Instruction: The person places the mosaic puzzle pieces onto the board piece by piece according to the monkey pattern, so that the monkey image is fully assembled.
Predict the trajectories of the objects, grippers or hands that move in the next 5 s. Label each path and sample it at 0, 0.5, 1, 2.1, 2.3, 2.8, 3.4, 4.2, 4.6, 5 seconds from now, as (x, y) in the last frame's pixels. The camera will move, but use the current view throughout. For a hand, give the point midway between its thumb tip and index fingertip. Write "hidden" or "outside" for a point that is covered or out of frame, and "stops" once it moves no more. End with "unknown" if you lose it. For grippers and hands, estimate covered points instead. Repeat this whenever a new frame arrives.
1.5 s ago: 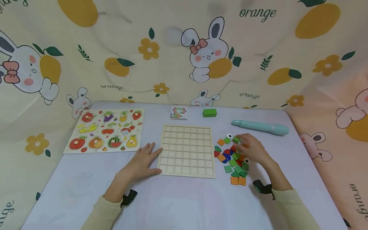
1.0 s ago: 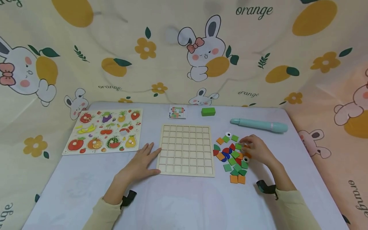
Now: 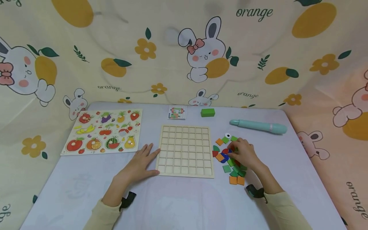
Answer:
blue semicircle tile: (230, 151) (229, 149) (211, 140) (205, 141) stops
right hand: (231, 152) (231, 150) (214, 139) (208, 142) (209, 142) (210, 143) (233, 134) (250, 150) (250, 151) (244, 143)

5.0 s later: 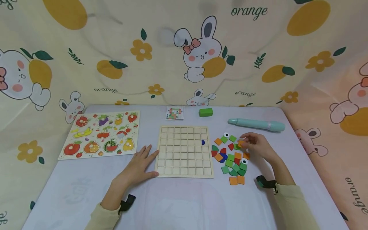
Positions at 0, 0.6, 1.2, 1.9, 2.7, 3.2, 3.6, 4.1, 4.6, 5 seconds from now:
orange square tile: (242, 144) (200, 139) (197, 142) stops
red quarter-circle tile: (231, 147) (231, 147) (231, 147) (231, 147) (231, 147) (231, 147) (231, 146) (232, 146) (224, 138) (203, 134)
right hand: (243, 142) (204, 139) (200, 141) (201, 142) (220, 139) (235, 145) (234, 146) (235, 146) (224, 141) (204, 133)

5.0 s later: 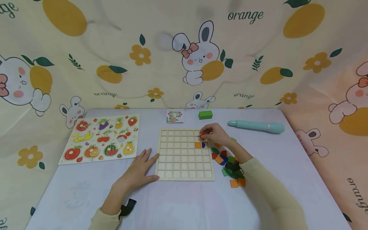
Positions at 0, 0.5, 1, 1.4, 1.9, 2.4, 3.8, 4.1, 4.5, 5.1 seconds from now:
right hand: (204, 136) (199, 136) (199, 137) (200, 137) (203, 136) (224, 145) (239, 155) (241, 156) (241, 159) (241, 164)

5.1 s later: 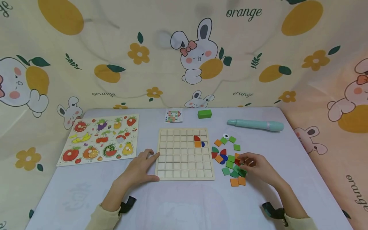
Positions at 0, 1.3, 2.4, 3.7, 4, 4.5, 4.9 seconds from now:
red quarter-circle tile: (237, 162) (239, 160) (207, 144) (198, 149) stops
right hand: (241, 162) (241, 164) (209, 145) (201, 149) (202, 148) (201, 150) (200, 151)

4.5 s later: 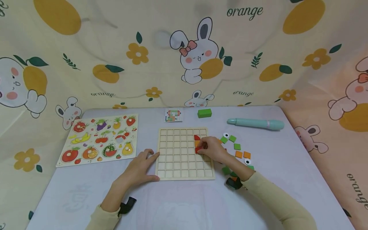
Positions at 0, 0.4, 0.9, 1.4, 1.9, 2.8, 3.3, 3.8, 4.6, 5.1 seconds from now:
mint green square tile: (226, 171) (226, 171) (226, 171) (226, 171) (223, 167) (191, 150) stops
right hand: (201, 150) (200, 151) (206, 147) (227, 163) (223, 168) (193, 150) (198, 145) (229, 135) stops

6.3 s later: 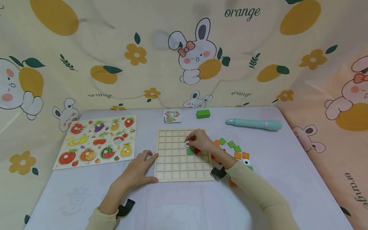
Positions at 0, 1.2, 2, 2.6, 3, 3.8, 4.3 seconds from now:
lime green square tile: (237, 149) hidden (239, 149) (228, 139) (195, 134) (189, 138) (189, 138)
right hand: (190, 143) (213, 140) (240, 148) (228, 139) (197, 133) (193, 137) (206, 134)

